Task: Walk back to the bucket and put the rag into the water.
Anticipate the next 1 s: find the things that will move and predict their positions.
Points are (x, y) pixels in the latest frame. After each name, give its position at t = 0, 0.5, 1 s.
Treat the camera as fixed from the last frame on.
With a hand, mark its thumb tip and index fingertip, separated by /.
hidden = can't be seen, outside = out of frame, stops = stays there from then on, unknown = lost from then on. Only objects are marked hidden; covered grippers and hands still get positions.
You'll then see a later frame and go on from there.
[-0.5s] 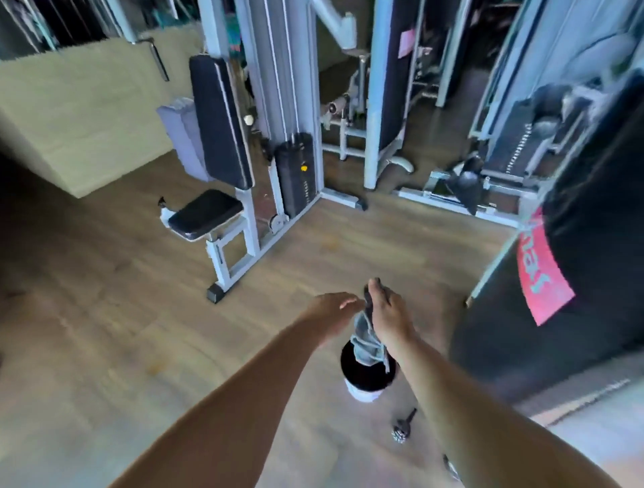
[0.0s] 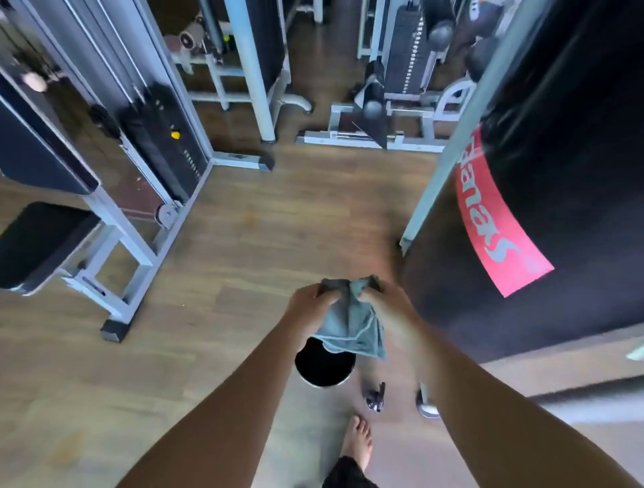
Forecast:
gray-blue cloth rag: (350, 316) (356, 337) (352, 348)
left hand: (336, 299)/(337, 302) (343, 330)/(346, 331) (343, 342)/(345, 341)
right hand: (362, 301)/(361, 302) (373, 328)/(370, 329) (359, 340)/(361, 334)

